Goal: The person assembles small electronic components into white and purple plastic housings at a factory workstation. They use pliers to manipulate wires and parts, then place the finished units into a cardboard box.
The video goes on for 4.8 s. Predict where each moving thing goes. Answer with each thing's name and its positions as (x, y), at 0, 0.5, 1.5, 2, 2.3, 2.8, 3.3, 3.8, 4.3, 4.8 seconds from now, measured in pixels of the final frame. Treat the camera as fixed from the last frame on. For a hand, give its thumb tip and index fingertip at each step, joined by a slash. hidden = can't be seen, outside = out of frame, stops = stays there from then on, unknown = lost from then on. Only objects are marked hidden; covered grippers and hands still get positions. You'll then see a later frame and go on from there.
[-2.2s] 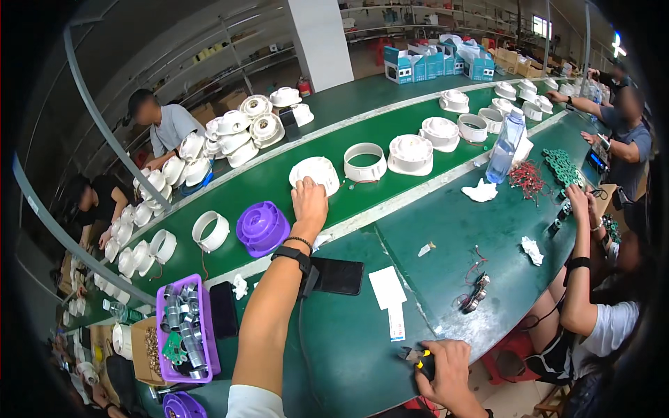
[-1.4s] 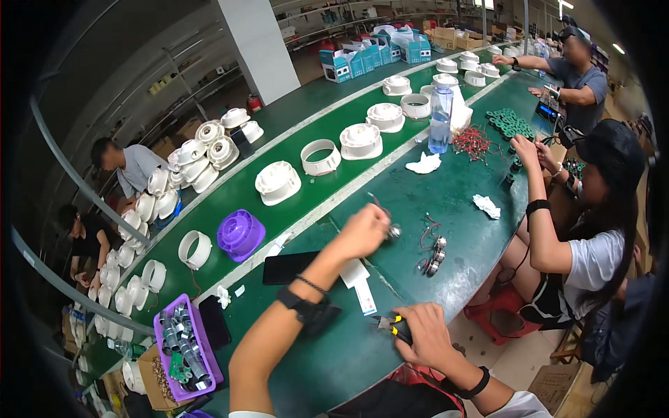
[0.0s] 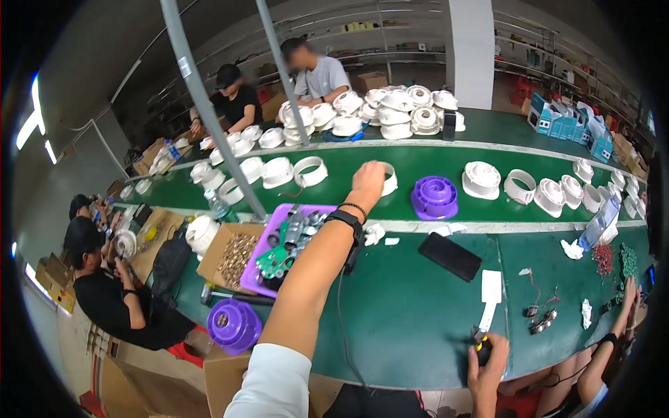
yellow and black pliers: (481, 345) (478, 352) (480, 347) (481, 346) (478, 346) (477, 349) (473, 348) (477, 349) (481, 349) (506, 391)
green circuit board stator with wire: hidden hidden hidden hidden hidden hidden hidden hidden (414, 177) (524, 321)
white plastic ring: (382, 179) (391, 180) (399, 180) (401, 182) (425, 185) stops
white plastic ring: (309, 171) (309, 171) (309, 171) (309, 171) (309, 171) (347, 168) (355, 170) (373, 178) stops
left hand: (378, 175)/(382, 173) (377, 189)/(380, 187) (396, 193)/(393, 192) (404, 194)/(402, 192) (397, 189)/(403, 183) (332, 177)/(337, 175) (340, 181)/(345, 177) (345, 161)/(347, 153) (397, 155)/(404, 156) (534, 294)/(534, 295)
right hand: (471, 354)/(486, 337) (471, 354)/(485, 341) (473, 351)/(485, 338) (472, 350)/(486, 337) (471, 349)/(484, 336) (471, 353)/(484, 339) (470, 356)/(483, 339) (475, 362)/(479, 350) (471, 357)/(492, 338) (497, 386)/(507, 377)

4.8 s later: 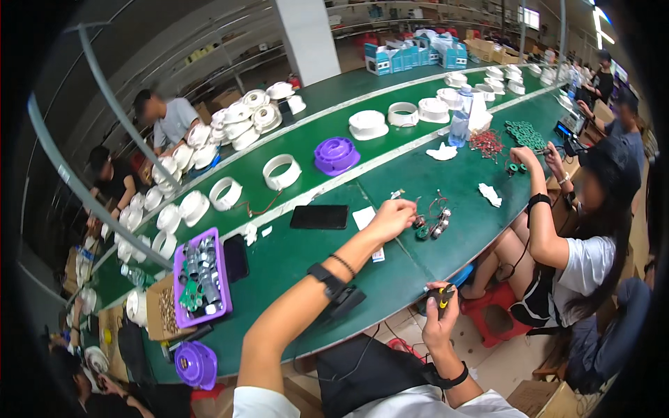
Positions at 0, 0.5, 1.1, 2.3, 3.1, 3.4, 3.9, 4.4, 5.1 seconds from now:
yellow and black pliers: (443, 298) (431, 303) (385, 320) (328, 316) (303, 294) (309, 320) (363, 338) (459, 248) (461, 241)
purple plastic housing: (195, 365) (195, 365) (202, 377) (291, 287) (279, 286) (287, 290) (269, 276) (272, 279) (274, 272)
copper-wound motor stator with wire: (184, 364) (184, 364) (201, 378) (301, 305) (291, 297) (292, 314) (339, 329) (440, 242) (441, 240)
left hand: (413, 208)/(418, 209) (220, 362)/(203, 356) (196, 392)/(196, 386) (299, 287)/(288, 256) (290, 264)/(267, 243) (296, 279)/(277, 248) (275, 262)/(255, 238) (275, 273)/(257, 248) (274, 271)/(255, 247)
right hand: (430, 299)/(434, 286) (419, 315)/(416, 303) (382, 343)/(371, 327) (330, 326)/(325, 330) (318, 311)/(320, 299) (300, 324)/(310, 332) (354, 343)/(362, 351) (466, 258)/(470, 244) (468, 243)/(467, 228)

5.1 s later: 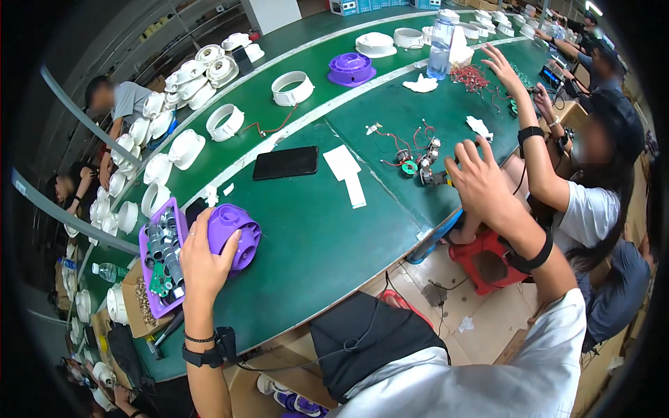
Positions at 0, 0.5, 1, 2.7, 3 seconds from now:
yellow and black pliers: (450, 179) (427, 183) (377, 238) (385, 230) (379, 231)
purple plastic housing: (232, 237) (203, 239) (208, 149) (207, 127) (207, 127)
white plastic ring: (128, 216) (128, 216) (128, 216) (128, 216) (144, 199)
left hand: (236, 236)/(211, 212) (237, 230)/(214, 214) (194, 152)/(198, 167) (165, 170)/(165, 174) (139, 193)/(138, 189)
right hand: (458, 180)/(455, 163) (435, 204)/(430, 168) (380, 250)/(379, 217) (392, 248)/(384, 219) (389, 245)/(381, 217)

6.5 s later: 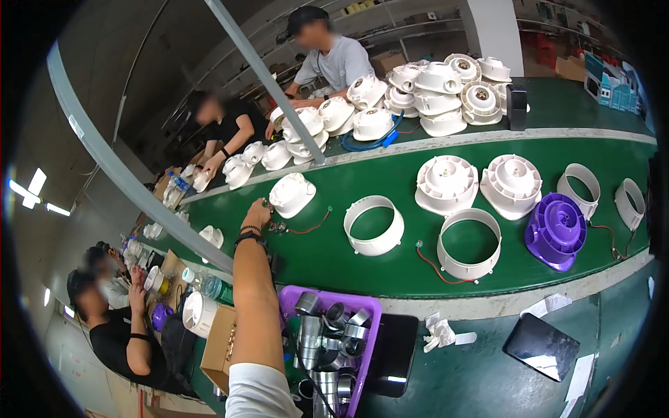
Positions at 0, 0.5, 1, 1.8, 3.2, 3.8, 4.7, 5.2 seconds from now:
left hand: (268, 209)/(266, 197) (267, 197)/(258, 209) (279, 192)/(272, 204) unknown

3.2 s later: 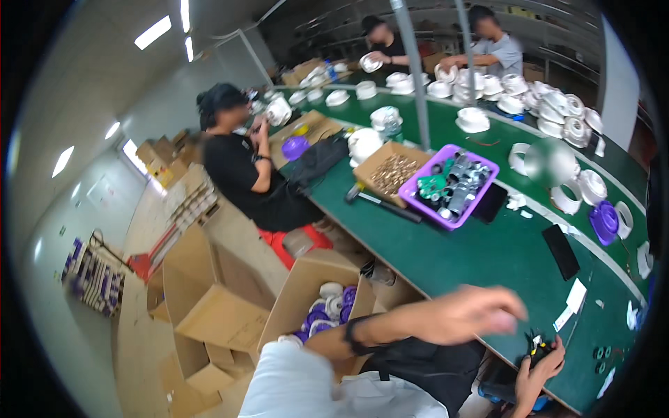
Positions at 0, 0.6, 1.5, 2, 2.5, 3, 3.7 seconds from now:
yellow and black pliers: (538, 350) (551, 326) (527, 352) (506, 341) (522, 324) (518, 326) (527, 307)
purple plastic housing: hidden (327, 364) (310, 356) (408, 303) (523, 271) (525, 277) (529, 267)
left hand: (499, 320)/(503, 313) (310, 356)/(306, 354) (319, 326)/(319, 327) (384, 276)/(371, 284) (541, 232)/(518, 238) (543, 249)/(526, 249) (561, 245)/(543, 242)
right hand: (532, 358)/(555, 338) (545, 332)/(554, 318) (516, 352)/(524, 339) (494, 352)/(495, 339) (509, 339)/(507, 329) (513, 340)/(506, 334) (519, 333)/(532, 320)

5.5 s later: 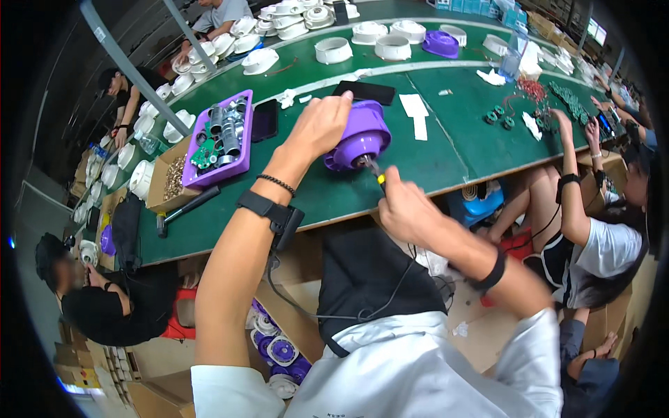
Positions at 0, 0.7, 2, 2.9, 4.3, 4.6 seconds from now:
yellow and black pliers: (380, 180) (379, 176) (513, 154) (517, 151) (443, 165) (452, 164)
purple plastic housing: (358, 136) (357, 135) (330, 141) (321, 142) (280, 75) (280, 75)
copper-wound motor stator with wire: (364, 161) (365, 159) (498, 130) (505, 130) (502, 120) (502, 120)
left hand: (347, 96)/(338, 115) (342, 96)/(336, 117) (310, 114)/(303, 135) (292, 119)/(290, 142) (297, 89)/(300, 87) (225, 273)/(229, 261)
right hand: (383, 197)/(383, 186) (390, 195)/(394, 187) (518, 171)/(524, 156) (515, 163)/(522, 151) (442, 177)/(448, 155) (452, 165)/(452, 146)

